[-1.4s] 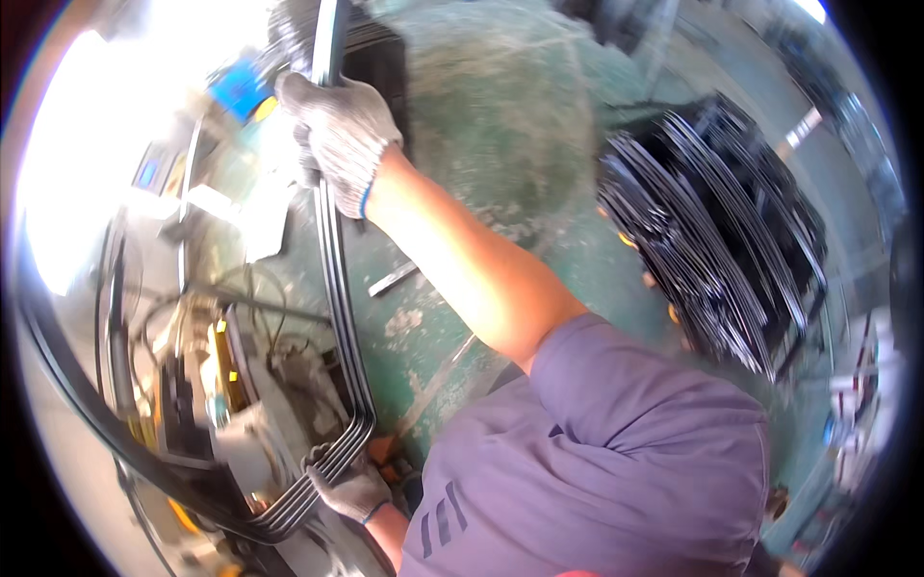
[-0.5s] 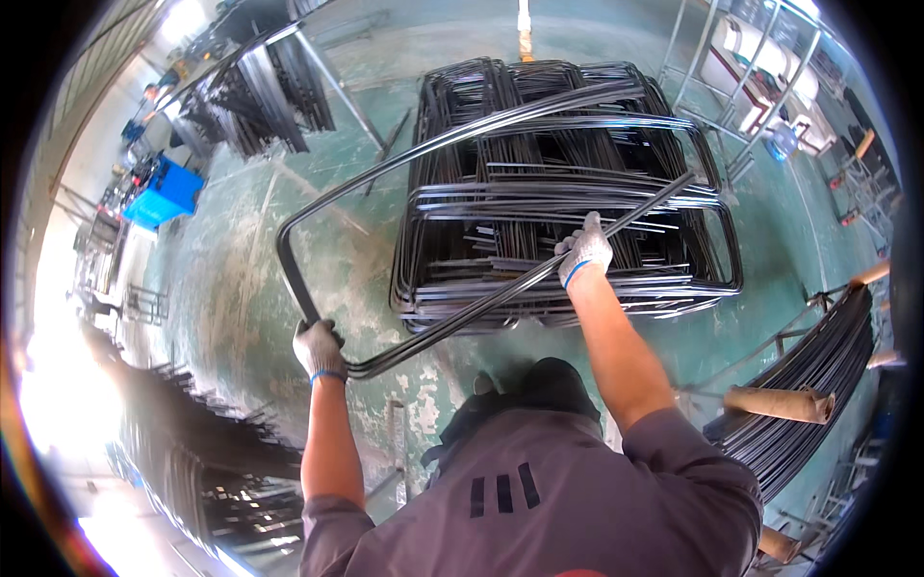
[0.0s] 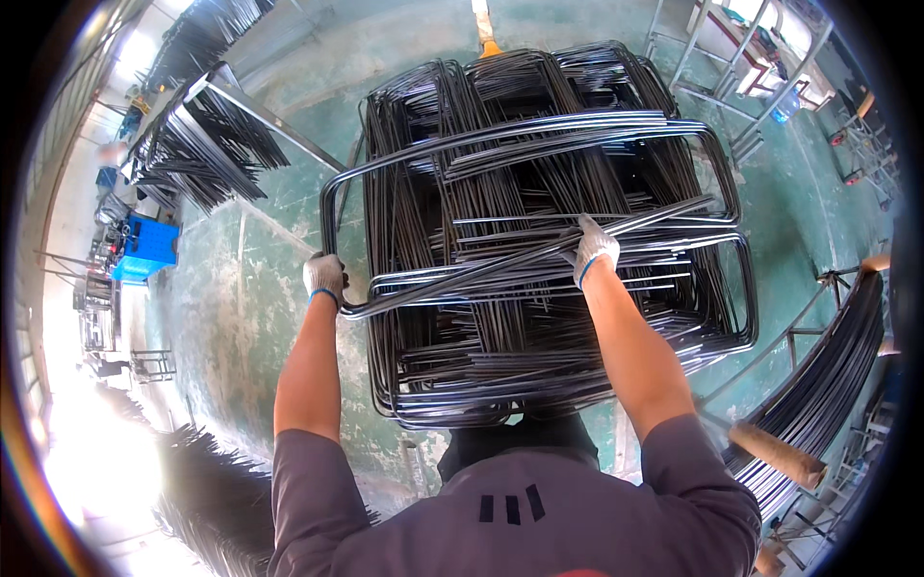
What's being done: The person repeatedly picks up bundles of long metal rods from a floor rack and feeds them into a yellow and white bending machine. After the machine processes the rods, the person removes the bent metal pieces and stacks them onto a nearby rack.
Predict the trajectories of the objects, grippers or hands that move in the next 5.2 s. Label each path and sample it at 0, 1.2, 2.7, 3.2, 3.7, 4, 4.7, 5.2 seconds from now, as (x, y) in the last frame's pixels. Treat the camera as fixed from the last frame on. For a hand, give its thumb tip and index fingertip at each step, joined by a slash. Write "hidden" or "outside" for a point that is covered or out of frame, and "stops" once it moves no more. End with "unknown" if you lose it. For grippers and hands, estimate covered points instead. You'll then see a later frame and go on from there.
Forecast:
bundle of U-shaped metal rods: (329, 238) (382, 243) hidden hidden hidden hidden hidden hidden
bundle of dark metal rods: hidden hidden hidden hidden (793, 492) (785, 507) (739, 576) outside
left hand: (334, 262)/(339, 256) (472, 305)/(475, 300) (747, 481)/(750, 479) (747, 508)/(748, 507) (754, 510)/(753, 510) (772, 514)/(764, 520) (776, 569)/(774, 572) unknown
right hand: (583, 217)/(578, 223) (607, 394)/(606, 394) (733, 516)/(727, 530) (733, 522)/(726, 527) (753, 529)/(743, 532) (703, 570)/(688, 575) outside outside

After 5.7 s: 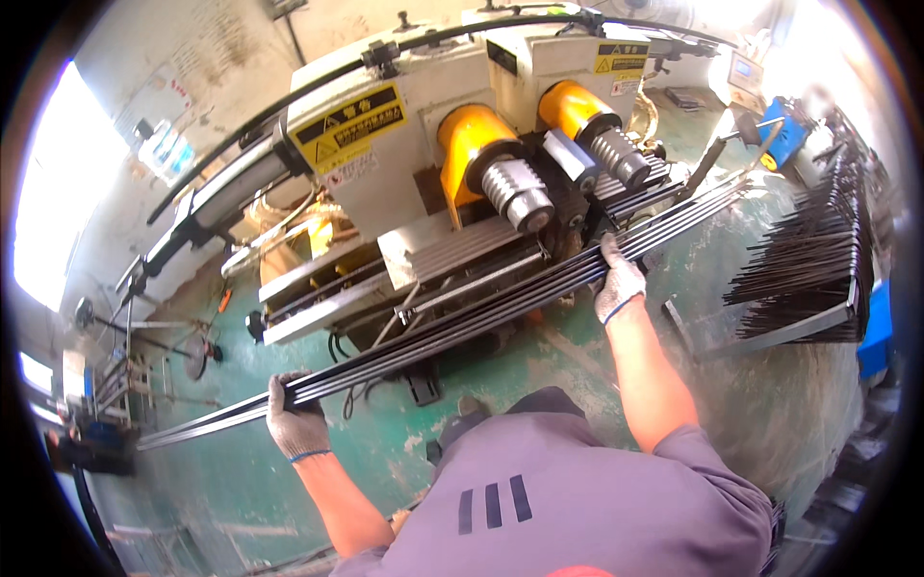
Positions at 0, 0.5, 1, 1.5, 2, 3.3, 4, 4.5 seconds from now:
bundle of dark metal rods: (498, 309) (506, 244) (527, 237) (527, 234) (524, 239) (484, 257) (558, 230) (558, 230)
left hand: (271, 382)/(282, 377) (296, 315)/(307, 309) (293, 313)/(304, 302) (337, 295)/(349, 284) (316, 308)/(326, 300) (197, 372)/(211, 364) (267, 416)/(287, 414) (412, 352)/(411, 348)
right hand: (607, 238)/(608, 243) (544, 230)/(542, 219) (557, 212)/(543, 214) (561, 223)/(554, 218) (589, 265)/(583, 279) (589, 374)/(589, 384) (566, 351)/(568, 359) (592, 326)/(595, 328)

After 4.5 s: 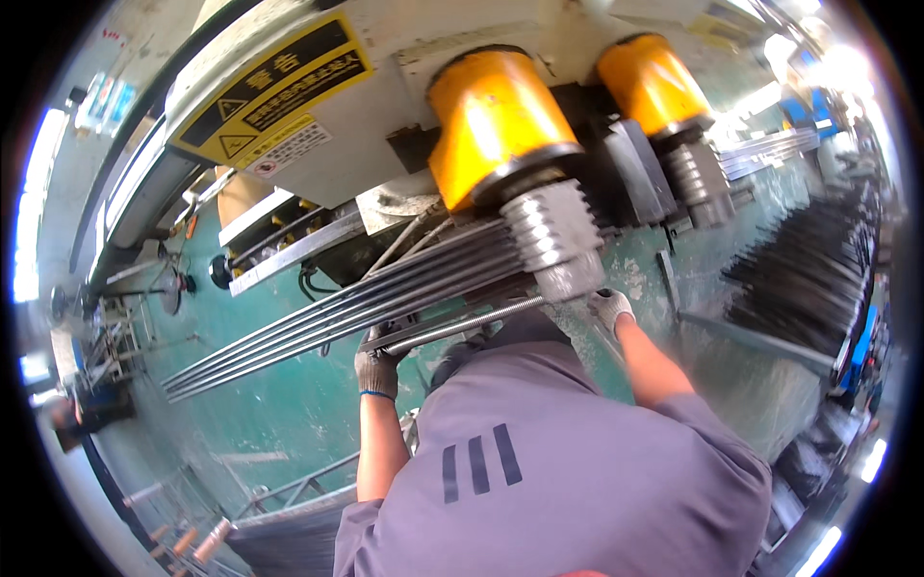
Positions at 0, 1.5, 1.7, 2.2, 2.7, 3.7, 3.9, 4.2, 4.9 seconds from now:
bundle of dark metal rods: (585, 224) (631, 212) (653, 225) (614, 215) (616, 221) (616, 208) (618, 207) (621, 216) (613, 220)
left hand: (392, 333)/(391, 323) (170, 383)/(179, 336) (172, 423)/(151, 376) (600, 342)/(603, 328) (570, 229)/(572, 222) (571, 191)/(575, 176) (570, 191)/(572, 176) (575, 196)/(568, 176) (569, 202)/(557, 185)
right hand: (593, 299)/(596, 298) (687, 250)/(681, 242) (756, 234)/(750, 221) unknown

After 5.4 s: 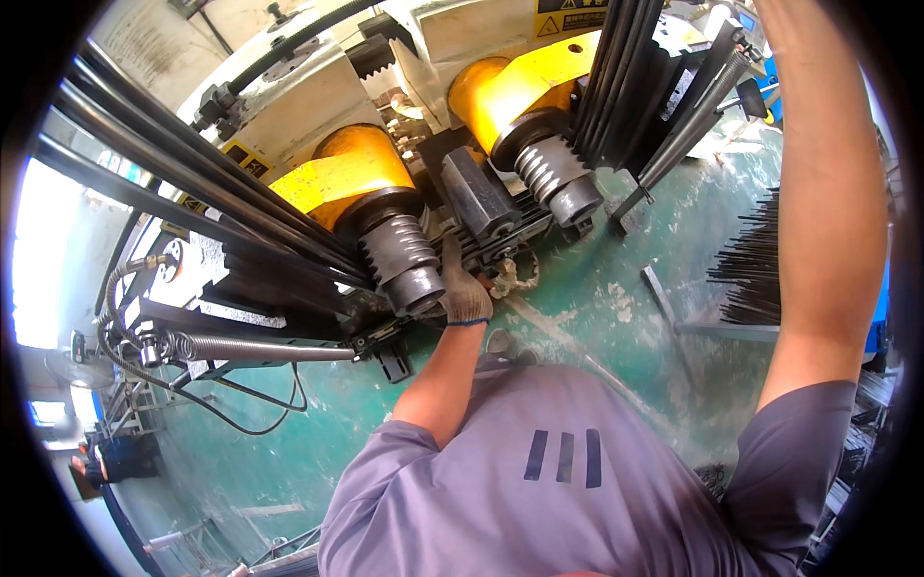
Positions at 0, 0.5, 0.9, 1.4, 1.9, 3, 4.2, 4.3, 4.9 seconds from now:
bundle of dark metal rods: (488, 248) (521, 270) (546, 338) (683, 417) (810, 455) (789, 540) (741, 569) (741, 569) hidden
left hand: (455, 236)/(451, 225) (469, 266)/(453, 250) (442, 296)/(457, 279) (532, 340)/(542, 328) (748, 374)/(749, 361) (783, 518)/(784, 515) (737, 555)/(738, 554) (717, 565)/(716, 565) outside
right hand: outside outside outside/(749, 34) unknown

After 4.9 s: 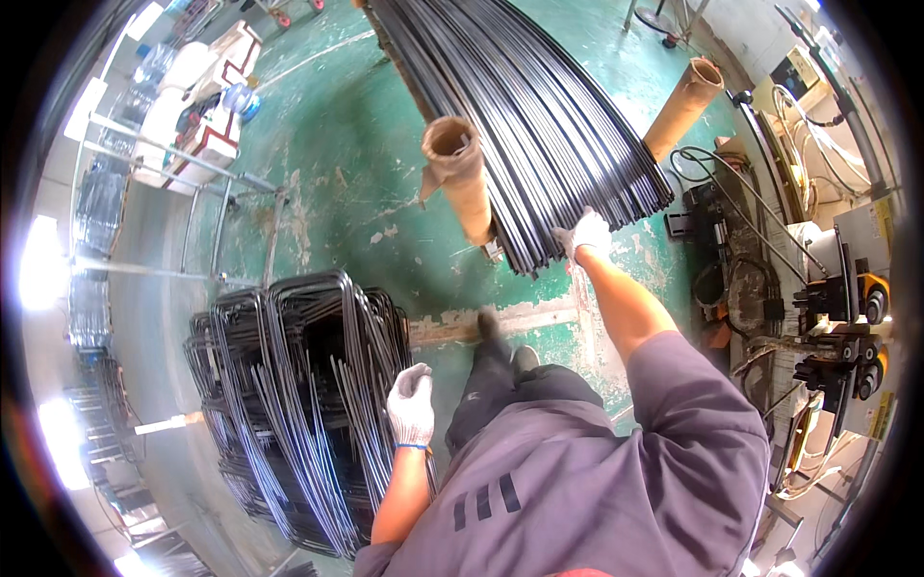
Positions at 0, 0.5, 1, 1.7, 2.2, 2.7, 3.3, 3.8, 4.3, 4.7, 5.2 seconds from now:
bundle of dark metal rods: hidden (524, 133) (548, 114) (567, 176) (711, 247) (801, 290) (842, 317) (851, 326) (843, 329) (875, 313) (867, 297)
left hand: (428, 379)/(425, 369) (516, 252)/(518, 245) (552, 222)/(554, 218) (578, 142)/(587, 149) (772, 176)/(776, 186) (840, 167)/(845, 173) (822, 171)/(824, 181) (830, 167)/(834, 177) (831, 195)/(833, 208) (827, 174)/(828, 185) (828, 174)/(829, 190)
right hand: (559, 232)/(592, 213) (563, 223)/(579, 221) (595, 184)/(598, 200) (696, 441)/(698, 441) (736, 458)/(738, 448) (808, 431)/(807, 428) (846, 333)/(843, 337) (842, 332)/(845, 334) (847, 340)/(843, 337) (818, 364)/(812, 358) (798, 351)/(795, 345)

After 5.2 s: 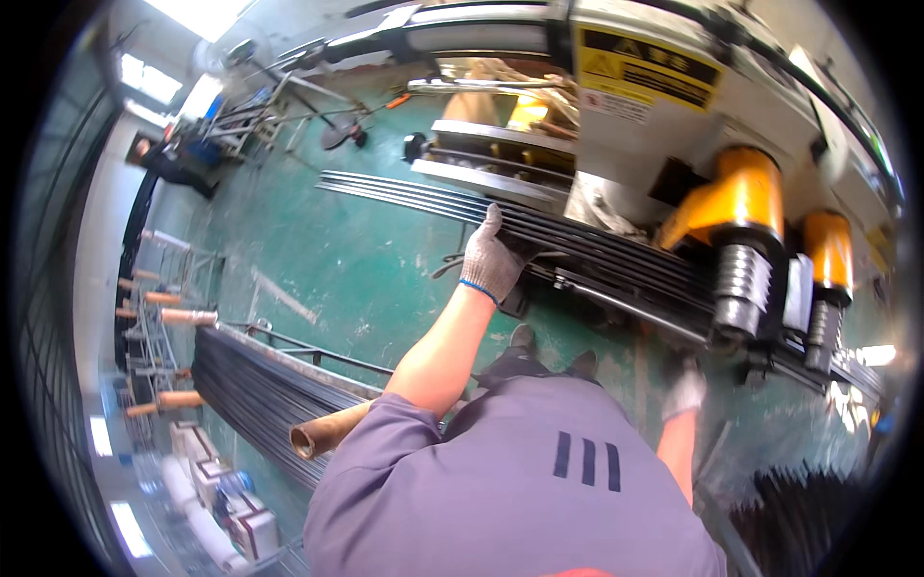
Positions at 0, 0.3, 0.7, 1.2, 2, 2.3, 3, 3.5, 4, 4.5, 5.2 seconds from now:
bundle of dark metal rods: (707, 296) (600, 244) (488, 202) (572, 191) (753, 317) (753, 317) (764, 311) (760, 297) (748, 298) (739, 289) (739, 285)
left hand: (487, 206)/(518, 204) (348, 186)/(368, 176) (316, 176)/(334, 171) (311, 180)/(331, 174) (491, 280)/(506, 283) (507, 268)/(520, 267) (466, 210)/(497, 200) (433, 129)/(455, 118) outside unknown
right hand: (691, 355)/(684, 348) (670, 410)/(669, 406) (636, 413)/(628, 415) (628, 389)/(624, 393) (676, 383)/(671, 379) (653, 419)/(650, 424) (727, 362)/(728, 355) (780, 336)/(777, 319) (787, 300)/(790, 287) stops

